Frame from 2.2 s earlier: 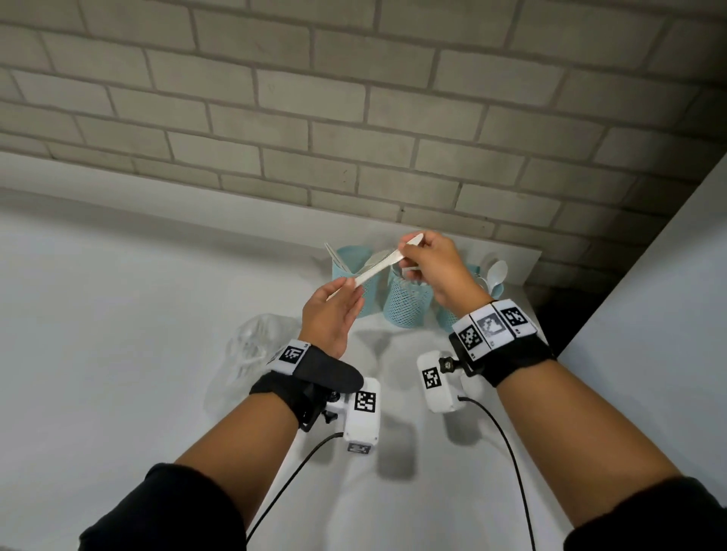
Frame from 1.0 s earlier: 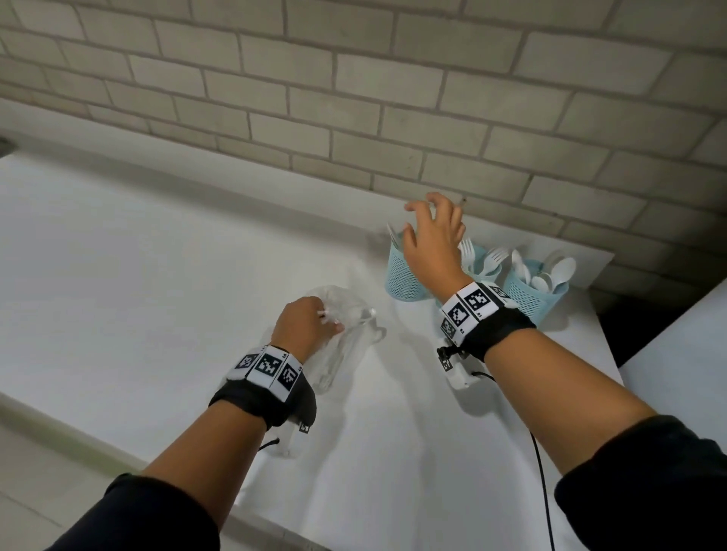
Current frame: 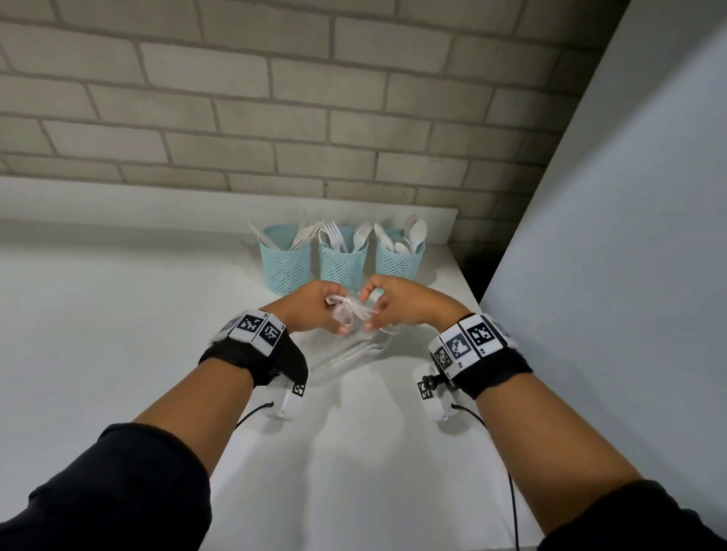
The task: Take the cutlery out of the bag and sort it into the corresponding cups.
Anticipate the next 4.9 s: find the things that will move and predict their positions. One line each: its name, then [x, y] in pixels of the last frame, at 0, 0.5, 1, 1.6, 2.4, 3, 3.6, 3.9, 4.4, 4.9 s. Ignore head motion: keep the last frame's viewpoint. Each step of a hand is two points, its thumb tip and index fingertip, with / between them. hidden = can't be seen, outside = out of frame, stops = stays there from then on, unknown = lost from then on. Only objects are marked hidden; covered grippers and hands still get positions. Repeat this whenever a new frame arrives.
clear plastic bag of cutlery: [346, 344] [339, 354] [345, 337] [344, 335] [343, 341] [340, 327] [340, 340] [347, 336] [348, 347] [344, 341]
left hand: [350, 334]/[353, 307] [334, 344]/[350, 299] [338, 314]/[336, 293] [328, 299]/[327, 281] [343, 277]/[340, 259] [289, 193]/[317, 222] [325, 305]/[314, 318] [314, 304]/[312, 300] [327, 304]/[298, 295] [310, 296]/[309, 309]
right hand: [365, 332]/[358, 301] [350, 329]/[340, 325] [360, 242]/[355, 232] [356, 303]/[361, 298] [357, 291]/[353, 287] [355, 269]/[356, 269] [383, 281]/[378, 285] [387, 299]/[385, 300] [389, 278]/[421, 253] [376, 305]/[379, 296]

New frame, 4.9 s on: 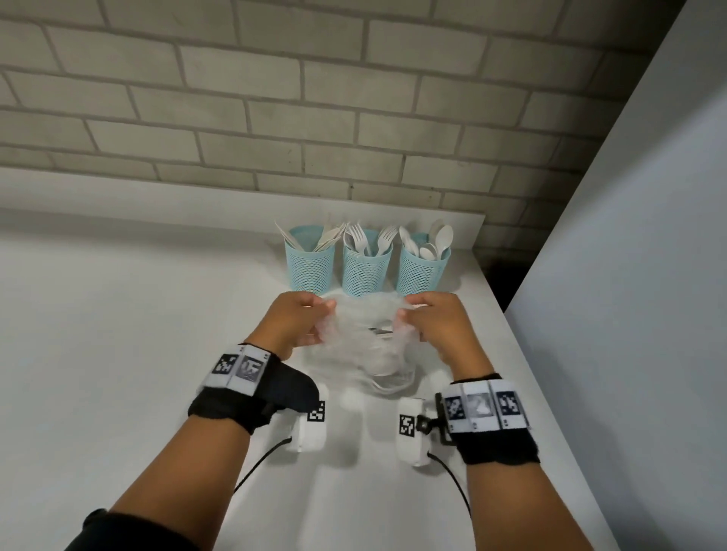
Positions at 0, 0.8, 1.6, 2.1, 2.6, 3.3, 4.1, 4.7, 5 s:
bunch of white plastic spoons: hidden hidden hidden hidden hidden hidden [371, 322] [365, 310] [360, 303]
left hand: [334, 299]/[332, 312] [331, 294]/[311, 294] unknown
right hand: [399, 310]/[403, 302] [417, 283]/[421, 286] unknown

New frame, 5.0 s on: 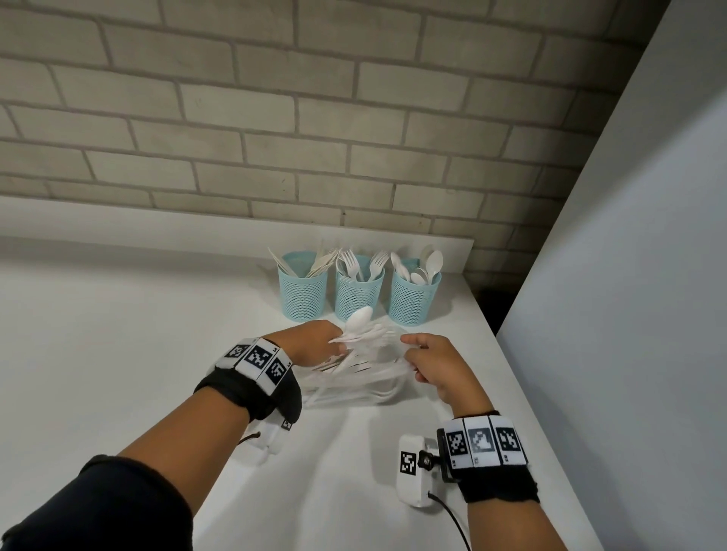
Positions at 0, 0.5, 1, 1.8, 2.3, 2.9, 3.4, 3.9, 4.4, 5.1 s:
clear plastic bag of cutlery: [356, 375] [341, 354] stops
white plastic fork: hidden [380, 296] [369, 306] [388, 267] [380, 260] hidden hidden hidden hidden hidden
white plastic knife: hidden [362, 297] [353, 307] [331, 311] [328, 305] [324, 305] [324, 307] [319, 245] hidden hidden
bunch of white plastic spoons: [352, 328] [345, 297] [334, 302] [321, 295] [313, 291] [302, 297] [296, 296] [276, 293] [283, 290] [331, 304]
left hand: [347, 343]/[337, 352] [358, 312]/[363, 314] [353, 307]/[363, 315] [329, 295]/[347, 300] [328, 293]/[346, 289] [328, 300]/[336, 300] [315, 291]/[331, 295] [287, 286]/[302, 283] [305, 294]/[316, 293] [350, 305]/[360, 311]
right hand: [412, 354]/[402, 335] [388, 277]/[404, 265] [374, 292]/[380, 281] [410, 243]/[412, 236] [384, 248]/[381, 250] [376, 261]/[378, 243] [324, 277]/[325, 266] [339, 214]/[331, 214] [289, 237]/[301, 230] [325, 267]/[331, 262]

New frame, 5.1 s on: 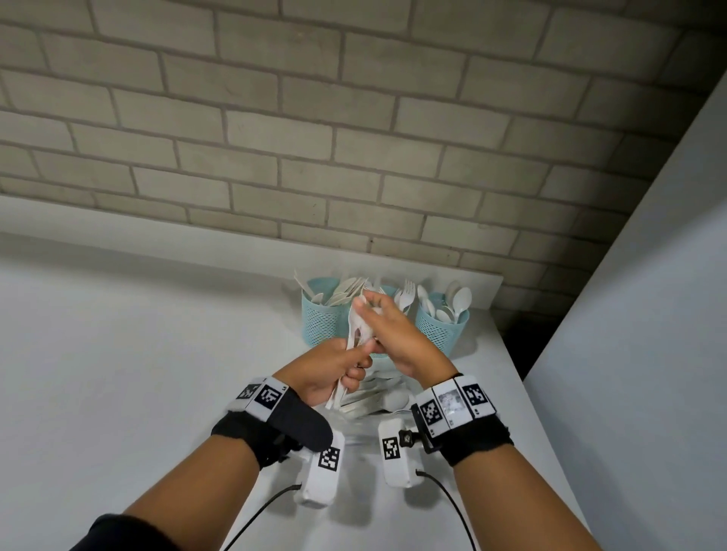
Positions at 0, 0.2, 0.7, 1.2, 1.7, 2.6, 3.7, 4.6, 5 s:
clear plastic bag of cutlery: [373, 407] [373, 407] [373, 407] [373, 407] [391, 403] [377, 419] [377, 406] stops
bunch of white plastic spoons: [354, 339] [374, 338] [449, 286] [443, 306] hidden hidden hidden hidden hidden
white plastic forks: hidden hidden hidden hidden hidden [391, 375] [388, 348] [391, 302] hidden
pair of white plastic spoons: hidden hidden hidden hidden hidden [373, 365] [363, 336] [343, 329] [349, 333]
white plastic knife: hidden hidden hidden hidden hidden hidden [362, 347] [343, 340] [350, 342]
left hand: [375, 342]/[385, 350] [395, 363]/[394, 365] [389, 348]/[383, 364] [374, 404]/[368, 372] [385, 404]/[362, 373] [371, 382]/[368, 383] [377, 339]/[385, 342] [353, 326]/[368, 325] [361, 332]/[374, 327]
right hand: [352, 301]/[357, 294] [366, 327]/[372, 304] [461, 268]/[478, 253] [450, 301]/[444, 303] [409, 369]/[397, 371] [427, 379]/[412, 359] [388, 324]/[391, 319] [401, 293]/[399, 292] [367, 282]/[370, 267]

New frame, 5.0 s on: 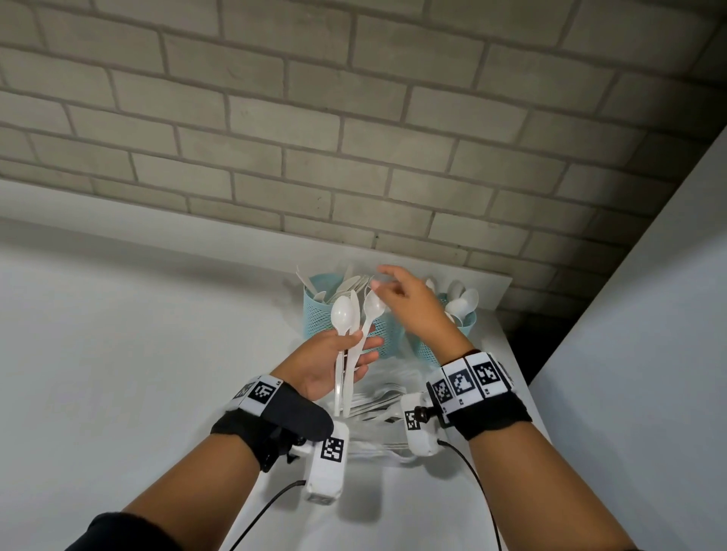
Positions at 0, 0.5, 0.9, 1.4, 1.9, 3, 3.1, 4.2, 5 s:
clear plastic bag of cutlery: [377, 415] [377, 415] [377, 415] [377, 415] [377, 415] [377, 415] [377, 415] [389, 422] [382, 431]
pair of white plastic spoons: [352, 335] [360, 340] [369, 338] [404, 328] [457, 299] hidden hidden hidden hidden
white plastic knife: [352, 344] [347, 361] [346, 401] [355, 361] [357, 338] [327, 278] hidden hidden hidden
left hand: [364, 334]/[378, 330] [363, 337]/[375, 326] [380, 339]/[383, 331] [369, 337]/[379, 341] [361, 311]/[379, 310] [327, 274]/[330, 279] [322, 281]/[323, 286] [374, 405]/[372, 391] [386, 380]/[375, 389]
right hand: [372, 282]/[375, 266] [387, 311]/[378, 295] [355, 321]/[370, 311] [429, 300]/[421, 287] [471, 289]/[460, 274] [430, 329]/[422, 320] [415, 349]/[408, 338] [425, 395]/[405, 377] [424, 375]/[412, 369]

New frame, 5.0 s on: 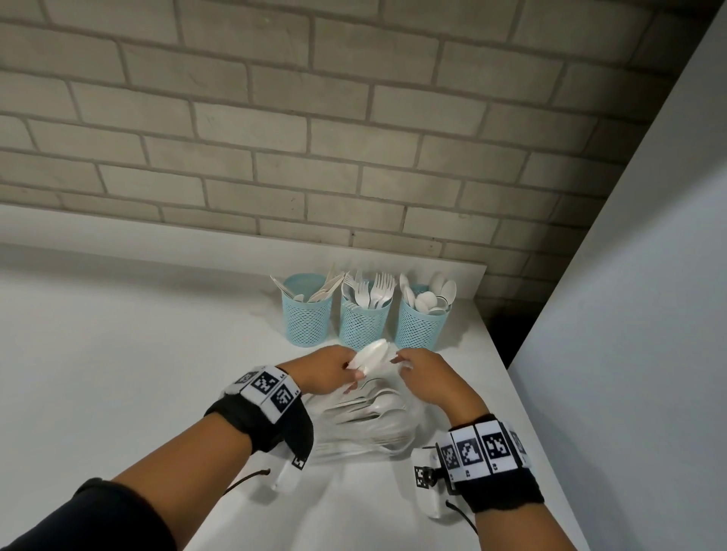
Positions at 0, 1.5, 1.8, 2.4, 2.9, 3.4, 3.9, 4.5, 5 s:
clear plastic bag of cutlery: [361, 418] [357, 417] [357, 417] [357, 417] [357, 417] [357, 417] [357, 417] [352, 427] [346, 434]
pair of white plastic knives: [366, 360] [363, 243] [327, 250] [318, 286] hidden hidden hidden hidden hidden
pair of white plastic forks: hidden [302, 288] [286, 289] [293, 292] [381, 276] [384, 281] [381, 294] stops
bunch of mixed white cutlery: hidden hidden hidden hidden hidden hidden hidden [372, 408] [359, 379]
left hand: [365, 371]/[355, 380] [314, 285]/[316, 283] [296, 282]/[301, 287] [296, 286]/[306, 287] [358, 304]/[368, 306] [360, 408]/[358, 390] [363, 429]/[350, 394] [363, 435]/[358, 397] [358, 398]/[336, 399]
right hand: [402, 363]/[391, 359] [378, 218]/[381, 216] [329, 230]/[333, 232] [324, 238]/[322, 237] [393, 247]/[392, 239] [395, 260]/[390, 260] [384, 318]/[380, 320] [401, 398]/[379, 364] [409, 384]/[386, 360]

